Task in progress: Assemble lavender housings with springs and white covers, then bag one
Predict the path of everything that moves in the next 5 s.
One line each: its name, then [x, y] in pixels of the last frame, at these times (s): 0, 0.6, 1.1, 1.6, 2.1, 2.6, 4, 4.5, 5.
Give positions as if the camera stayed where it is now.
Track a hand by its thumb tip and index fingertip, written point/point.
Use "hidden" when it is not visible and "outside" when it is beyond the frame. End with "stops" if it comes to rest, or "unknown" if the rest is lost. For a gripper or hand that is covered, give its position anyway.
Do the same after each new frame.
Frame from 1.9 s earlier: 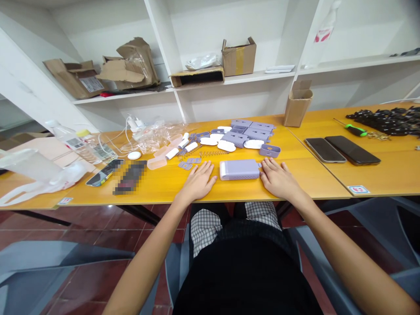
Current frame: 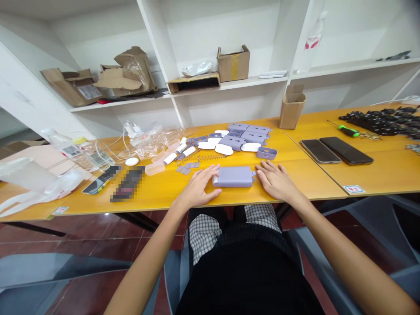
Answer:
lavender housing with pale end: [233, 177] [228, 169] [226, 174] [224, 174] [224, 174] [234, 176] [226, 173] stops
white oval cover: [251, 147] [251, 147] [251, 147] [251, 147] [251, 147] [251, 147] [248, 146] [241, 154] [244, 153]
left hand: [220, 190]/[222, 176] [216, 183]/[217, 170] [216, 184]/[214, 164] [184, 172]/[182, 162] [195, 178]/[197, 166] [221, 179]/[219, 166] [215, 186]/[214, 165] stops
right hand: [258, 172]/[254, 168] [276, 157]/[278, 151] [265, 156]/[263, 157] [235, 161]/[229, 158] [242, 164]/[231, 159] [246, 179]/[236, 177] [252, 152]/[249, 149] [244, 156]/[241, 156] [245, 165]/[238, 162]

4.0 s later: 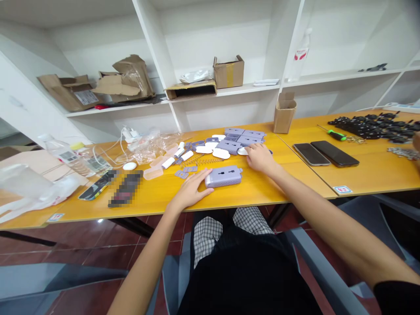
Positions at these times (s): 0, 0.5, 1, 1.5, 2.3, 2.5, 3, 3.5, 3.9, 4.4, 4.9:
white oval cover: [244, 151] [238, 158] [240, 157] [243, 156] [233, 168] [227, 172] [229, 169] [227, 172] stops
right hand: [248, 157]/[245, 154] [240, 160]/[238, 160] [241, 169]/[234, 166] [243, 161]/[239, 155] [236, 164]/[234, 162] [231, 170]/[228, 169] [231, 170]/[227, 168] [230, 172]/[226, 170] [234, 173]/[230, 168] [235, 176]/[232, 169] [233, 172]/[234, 173]

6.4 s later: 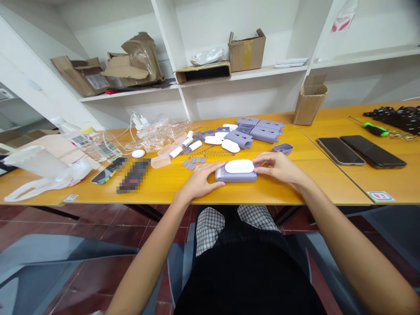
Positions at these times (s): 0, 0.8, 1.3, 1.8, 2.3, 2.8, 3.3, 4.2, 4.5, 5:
lavender housing with pale end: [236, 173] [236, 173] [235, 172] [236, 171] [236, 171] [236, 171] [235, 170] [239, 162] stops
small flat lavender plate: [190, 164] [190, 164] [190, 164] [190, 164] [190, 164] [190, 164] [190, 164] [190, 165] [196, 172] [213, 182]
left hand: [224, 183]/[226, 163] [225, 183]/[227, 163] [224, 183]/[225, 162] [223, 181]/[218, 164] [212, 176]/[210, 163] [212, 177]/[213, 165] [219, 179]/[221, 161] [192, 170]/[193, 162] [195, 173]/[198, 173] [212, 184]/[217, 182]
right hand: [251, 170]/[249, 166] [257, 176]/[250, 168] [254, 172]/[247, 168] [258, 167]/[252, 159] unknown

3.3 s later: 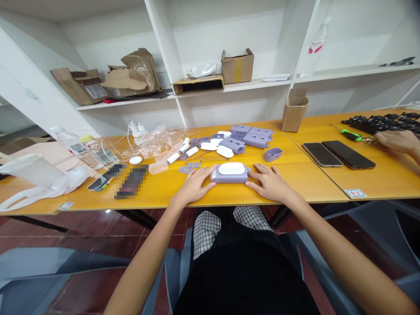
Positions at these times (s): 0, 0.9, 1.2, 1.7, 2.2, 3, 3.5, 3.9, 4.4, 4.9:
lavender housing with pale end: [230, 174] [233, 166] stops
small flat lavender plate: [185, 170] [187, 170] [193, 176] [209, 185] [220, 187] [239, 189] stops
long metal coil spring: [213, 159] hidden hidden hidden [188, 174] [254, 168] [255, 167] [259, 180] [261, 177] [254, 172]
left hand: [215, 183]/[216, 165] [190, 175]/[191, 167] [192, 178]/[195, 178] [208, 188]/[214, 186] [231, 191]/[234, 184] [236, 192]/[240, 188] [239, 192]/[240, 186] [239, 192]/[240, 184] [239, 192]/[240, 183] [239, 192]/[239, 188]
right hand: [247, 182]/[247, 174] [227, 186]/[232, 186] [200, 172]/[200, 171] [199, 162]/[196, 163] [208, 167]/[207, 168] [247, 175]/[244, 175] [244, 178]/[241, 175] [241, 189]/[243, 183] [241, 188]/[242, 175] [243, 188]/[238, 178]

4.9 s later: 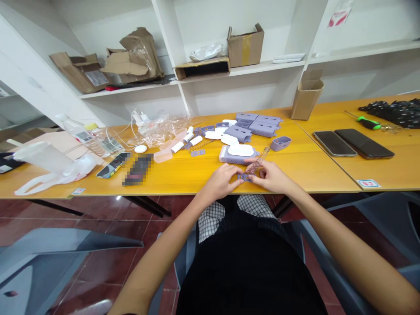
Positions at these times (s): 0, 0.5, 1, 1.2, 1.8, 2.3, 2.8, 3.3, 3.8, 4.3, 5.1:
right hand: [248, 177]/[243, 166] [247, 178]/[245, 173] [247, 179]/[243, 171] [247, 179]/[243, 170] [250, 179]/[246, 172] [253, 178]/[247, 174] [249, 179]/[245, 175] [252, 178]/[247, 175] [253, 180]/[247, 174] [256, 180]/[249, 175] [251, 179]/[248, 179]

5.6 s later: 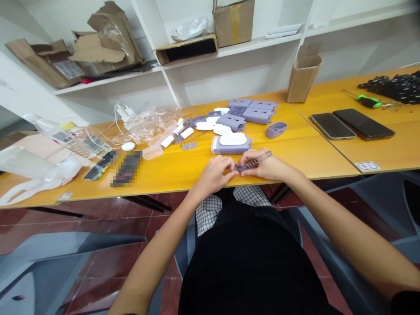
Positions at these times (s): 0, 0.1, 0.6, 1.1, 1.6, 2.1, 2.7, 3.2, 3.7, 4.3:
long metal coil spring: [257, 160] [261, 161] [255, 159] [259, 154] [258, 148] [253, 152] [271, 151] [259, 154] [247, 151] [254, 146]
left hand: [238, 172]/[231, 173] [239, 172]/[231, 174] [238, 172]/[234, 171] [238, 172]/[233, 171] [238, 172]/[232, 172] [239, 173]/[233, 172] [239, 173]/[233, 171] [238, 177]/[249, 171] [239, 170]/[246, 170] [237, 171]/[242, 172]
right hand: [240, 173]/[242, 169] [240, 174]/[242, 169] [239, 172]/[241, 168] [244, 172]/[240, 166] [247, 172]/[242, 167] [245, 171]/[244, 165] [251, 171]/[251, 167] [251, 164]/[245, 166] [242, 170]/[231, 159] [246, 157]/[250, 154]

